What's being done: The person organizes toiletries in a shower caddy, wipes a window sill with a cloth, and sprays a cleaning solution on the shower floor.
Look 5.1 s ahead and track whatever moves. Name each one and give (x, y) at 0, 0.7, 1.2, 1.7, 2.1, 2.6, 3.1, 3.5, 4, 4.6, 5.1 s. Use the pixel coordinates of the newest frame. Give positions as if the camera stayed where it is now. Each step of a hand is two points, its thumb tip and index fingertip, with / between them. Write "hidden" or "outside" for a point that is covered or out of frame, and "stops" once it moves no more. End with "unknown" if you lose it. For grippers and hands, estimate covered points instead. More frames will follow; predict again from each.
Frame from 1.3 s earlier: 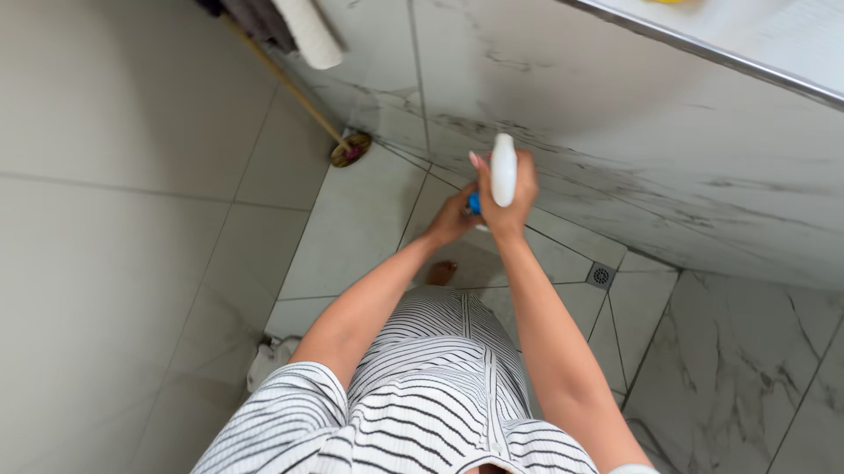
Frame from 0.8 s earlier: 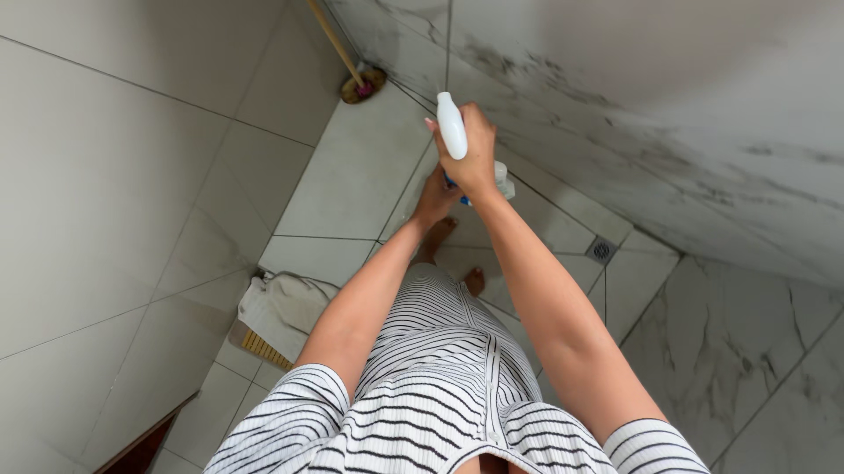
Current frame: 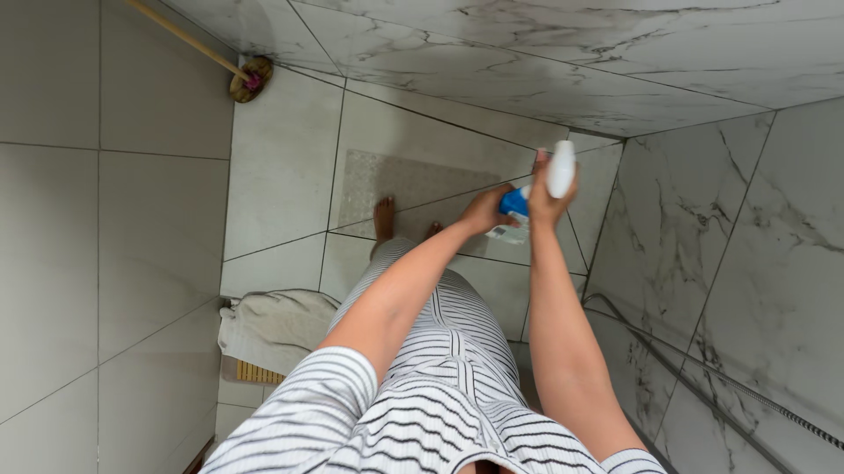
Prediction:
blue and white spray bottle: (524, 203) (344, 178) (444, 203) (575, 224) (626, 213) (798, 51) outside outside outside outside outside
left hand: (517, 226)/(516, 195) (364, 193)/(362, 185) (451, 216)/(442, 196) (576, 246)/(572, 219) (631, 230)/(620, 205) (824, 72)/(762, 62) outside outside outside outside outside
right hand: (541, 154)/(546, 160) (292, 159)/(311, 147) (482, 167)/(487, 167) (634, 194)/(634, 199) (672, 147)/(682, 161) outside outside outside outside outside outside

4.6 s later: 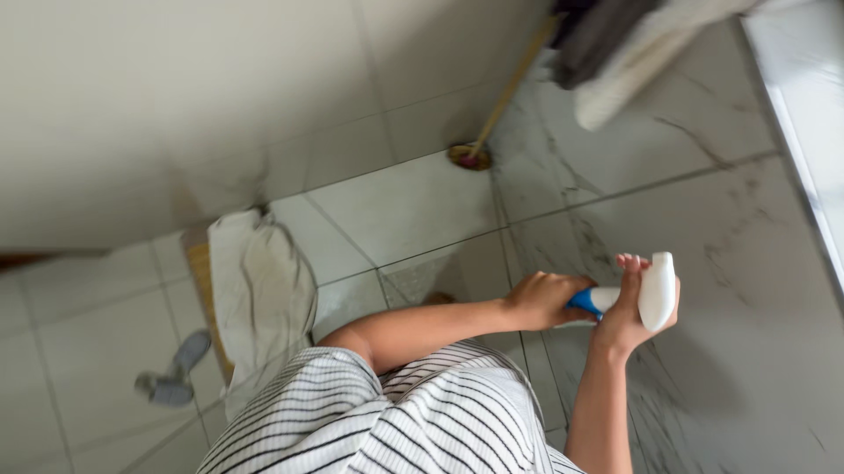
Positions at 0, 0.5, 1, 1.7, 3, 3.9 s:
blue and white spray bottle: (593, 302) (562, 260) (590, 266) (738, 190) outside outside
left hand: (597, 316)/(596, 285) (566, 276)/(563, 247) (588, 289)/(589, 249) (660, 211)/(676, 166) (730, 2)/outside (735, 26)/outside
right hand: (632, 256)/(641, 262) (592, 216)/(599, 221) (634, 219)/(646, 224) (694, 213)/(743, 189) outside outside

